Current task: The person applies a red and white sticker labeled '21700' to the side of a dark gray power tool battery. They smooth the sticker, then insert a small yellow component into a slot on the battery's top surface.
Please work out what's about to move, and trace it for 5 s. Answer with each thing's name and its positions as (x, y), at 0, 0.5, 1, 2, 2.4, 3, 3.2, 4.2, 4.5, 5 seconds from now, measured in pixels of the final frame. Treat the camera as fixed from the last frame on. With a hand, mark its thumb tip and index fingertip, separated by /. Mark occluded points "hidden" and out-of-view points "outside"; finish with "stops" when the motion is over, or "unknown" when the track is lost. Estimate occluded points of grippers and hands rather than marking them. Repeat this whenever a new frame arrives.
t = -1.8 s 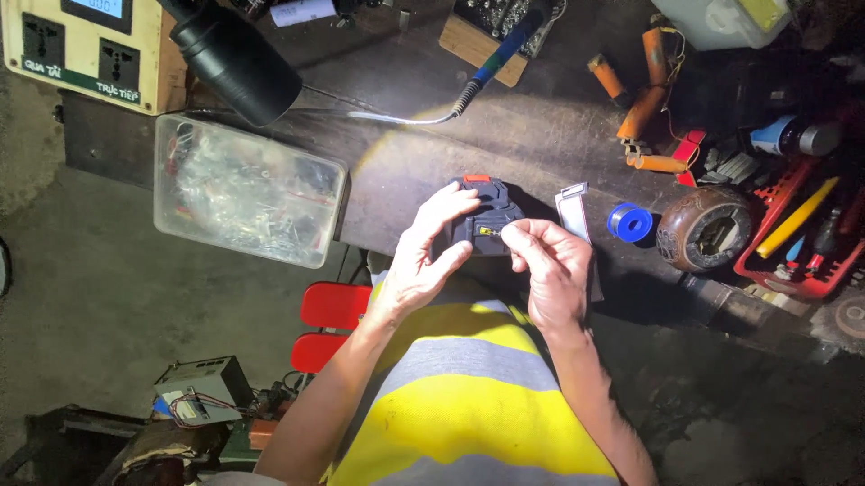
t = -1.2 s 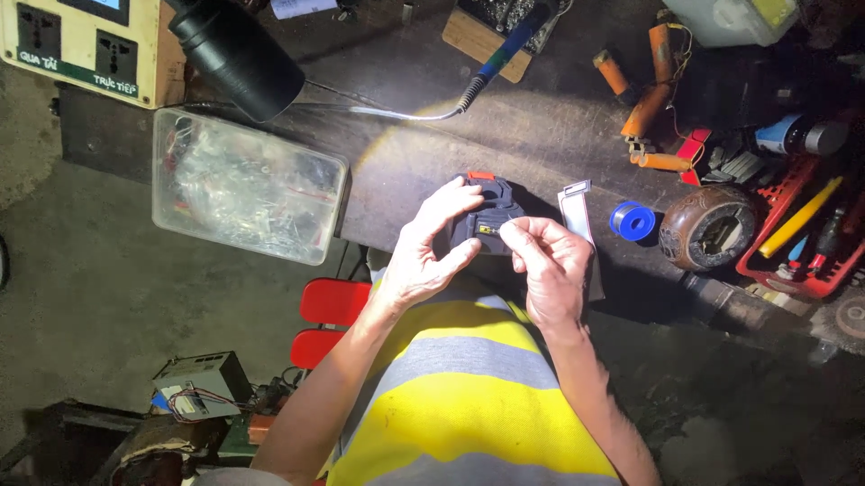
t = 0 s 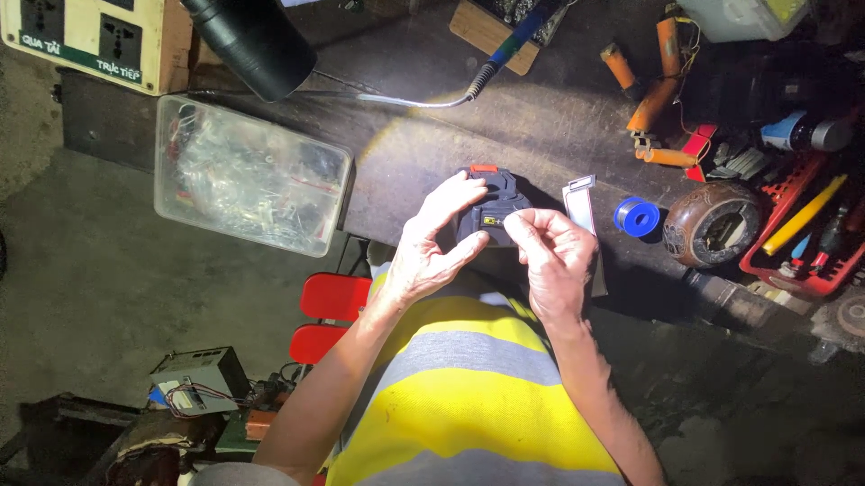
left hand: (485, 238)/(483, 189) (487, 236)/(485, 187) (487, 234)/(483, 186) (488, 225)/(484, 188) (490, 223)/(483, 188) (489, 223)/(483, 187) (490, 222)/(483, 189) (490, 218)/(484, 187) (491, 223)/(484, 188) (495, 242)/(482, 194)
right hand: (514, 219)/(511, 212) (514, 217)/(510, 212) (515, 218)/(512, 212) (514, 217)/(511, 212) (511, 215)/(511, 211) (509, 214)/(510, 210) (509, 216)/(511, 210) (528, 223)/(560, 188) (502, 219)/(551, 182) (493, 218)/(524, 188)

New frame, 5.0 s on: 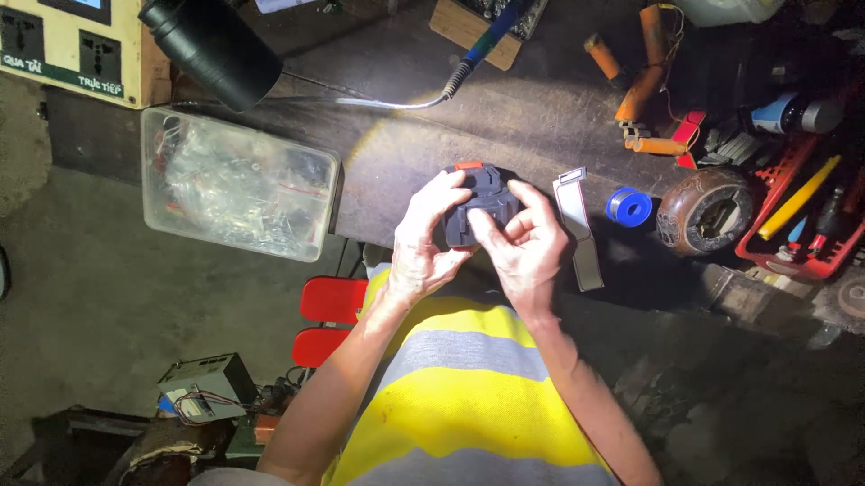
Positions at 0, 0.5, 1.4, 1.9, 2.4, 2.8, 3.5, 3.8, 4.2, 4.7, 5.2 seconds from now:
dark gray power tool battery: (478, 205) (474, 205) (475, 206) (477, 205) (476, 204) (474, 203) (474, 205) (464, 206) (447, 205) stops
left hand: (482, 242)/(467, 194) (487, 237)/(464, 194) (484, 236)/(466, 193) (457, 237)/(476, 218) (464, 235)/(483, 225) (461, 235)/(482, 214) (463, 232)/(460, 188) (491, 290)/(480, 216) (468, 252)/(483, 238) (246, 219)/(169, 223) (222, 222)/(169, 216)
right hand: (481, 217)/(511, 186) (483, 213)/(504, 184) (504, 208)/(505, 181) (465, 267)/(478, 252) (462, 251)/(500, 220) (463, 255)/(498, 220) (466, 258)/(499, 221) (463, 276)/(513, 187) (469, 251)/(500, 183) (456, 242)/(491, 180) (497, 271)/(535, 228)

